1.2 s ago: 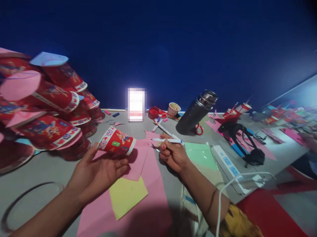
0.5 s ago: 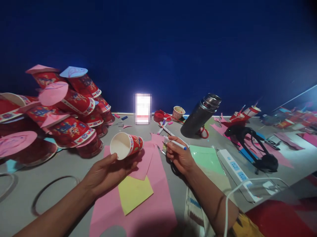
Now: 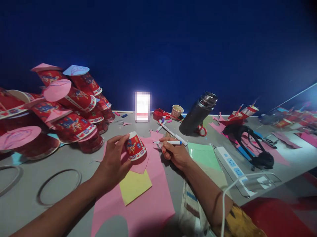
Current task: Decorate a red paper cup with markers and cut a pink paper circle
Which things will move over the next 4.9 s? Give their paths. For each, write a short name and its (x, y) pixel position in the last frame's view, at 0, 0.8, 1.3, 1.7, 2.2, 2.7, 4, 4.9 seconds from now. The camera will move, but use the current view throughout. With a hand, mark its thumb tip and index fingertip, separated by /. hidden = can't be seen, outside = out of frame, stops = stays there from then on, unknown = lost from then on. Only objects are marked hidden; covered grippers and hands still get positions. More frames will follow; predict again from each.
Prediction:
red paper cup: (135, 147) (133, 145) (134, 146) (131, 147) (131, 147) (121, 148) (83, 158) (83, 158)
white marker with blue end: (169, 143) (164, 142) (164, 138) (165, 138) (166, 136) (158, 134) (168, 166) (162, 157)
small pink paper sheet: (142, 163) (142, 163) (142, 163) (142, 163) (142, 163) (142, 163) (144, 166) (133, 172)
left hand: (129, 154)/(129, 135) (127, 154)/(126, 134) (133, 159)/(136, 142) (133, 153)/(126, 133) (135, 156)/(128, 128) (125, 147)/(115, 127) (134, 183)/(141, 176) (69, 193)/(69, 198)
right hand: (163, 142)/(160, 142) (160, 155)/(156, 138) (159, 152)/(156, 145) (161, 150)/(157, 146) (167, 148)/(160, 143) (151, 144)/(154, 144) (163, 173)/(163, 183) (164, 166)/(163, 161)

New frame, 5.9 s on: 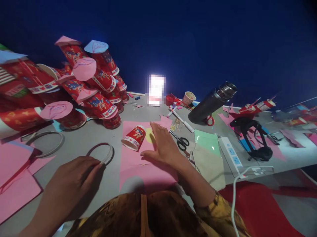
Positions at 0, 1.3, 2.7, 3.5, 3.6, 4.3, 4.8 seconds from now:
red paper cup: (134, 138) (141, 113) stops
small metal ring: (100, 155) (125, 154) (144, 145) stops
left hand: (101, 165)/(101, 168) (121, 166)/(124, 164) (141, 154)/(144, 157) (132, 162)/(137, 157) (132, 162)/(136, 158) (134, 164)/(139, 165) (133, 164)/(139, 165)
right hand: (141, 153)/(148, 123) (159, 146)/(161, 138) (162, 151)/(161, 148) (163, 151)/(162, 148) (163, 150)/(162, 146) (160, 148)/(162, 142) (161, 148)/(162, 145)

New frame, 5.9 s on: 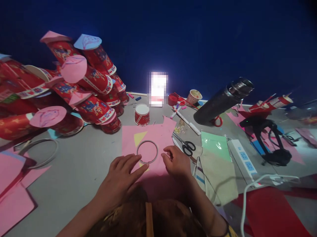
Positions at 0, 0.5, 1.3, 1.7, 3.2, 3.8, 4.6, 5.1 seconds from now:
white marker with blue end: (176, 144) (176, 144) (176, 144) (176, 144) (164, 147) (151, 150) (156, 148) (149, 137)
left hand: (135, 174)/(147, 166) (132, 173)/(146, 165) (140, 176)/(147, 164) (142, 177)/(147, 164) (141, 172)/(146, 164) stops
right hand: (164, 154)/(164, 151) (164, 154)/(163, 151) (164, 154)/(163, 151) (165, 153)/(163, 150) (164, 150)/(163, 149) (148, 151)/(146, 150) (150, 148)/(151, 151) (149, 140)/(150, 139)

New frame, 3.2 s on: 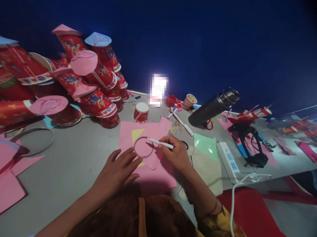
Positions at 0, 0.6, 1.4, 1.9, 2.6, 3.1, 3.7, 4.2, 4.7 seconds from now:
white marker with blue end: (160, 143) (148, 146) (152, 144) (147, 134) (146, 148) (174, 140) (171, 146) stops
small metal ring: (144, 147) (143, 147) (142, 147) (143, 147) (143, 147) (145, 148) (117, 149) (99, 155) (99, 155)
black-handled scissors: (184, 144) (184, 144) (184, 144) (184, 144) (184, 144) (184, 144) (179, 142) (180, 142) (189, 155)
left hand: (136, 167)/(141, 159) (134, 168)/(141, 159) (134, 168)/(141, 160) (135, 167)/(140, 160) (134, 167)/(141, 158) (138, 159)/(139, 151) (114, 152)/(110, 136) (131, 151)/(121, 150) (130, 150)/(127, 149)
right hand: (160, 146)/(159, 145) (145, 146)/(143, 146) (147, 144)/(147, 147) (147, 136)/(147, 136) (140, 151)/(137, 152) (173, 146)/(170, 140) (180, 147)/(179, 146) (183, 147)/(184, 147) (181, 163)/(177, 154)

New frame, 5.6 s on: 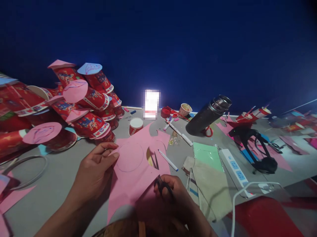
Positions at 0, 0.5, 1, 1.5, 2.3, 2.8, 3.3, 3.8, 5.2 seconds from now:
small pink paper sheet: (136, 166) (137, 178) (138, 181) (139, 183) (140, 186) (140, 191) (140, 191) (137, 194) (130, 202)
black-handled scissors: (160, 180) (156, 188) (158, 197) (159, 197) (159, 197) (159, 198) (159, 198) (158, 203) (157, 204)
left hand: (125, 154)/(116, 148) (126, 164)/(117, 151) unknown
right hand: (153, 192)/(157, 191) (151, 198)/(153, 197) (148, 202)/(153, 200) (148, 204)/(156, 201) (151, 206)/(155, 202) (153, 204)/(155, 200) (151, 202)/(155, 201) (147, 205)/(153, 202) (149, 211)/(151, 210)

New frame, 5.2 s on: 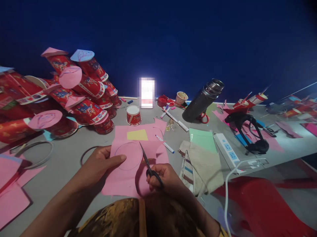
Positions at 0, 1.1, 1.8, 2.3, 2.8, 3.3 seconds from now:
small pink paper sheet: (126, 168) (117, 170) (115, 173) (112, 175) (112, 180) (111, 181)
left hand: (127, 163)/(127, 155) (126, 162)/(123, 159) (127, 162)/(127, 160) (127, 163)/(126, 164) (129, 167)/(126, 170) (128, 169)/(125, 172)
right hand: (146, 183)/(149, 182) (148, 185)/(151, 184) (149, 186)/(153, 183) (148, 188)/(155, 185) (148, 189)/(155, 186) (148, 191)/(155, 187)

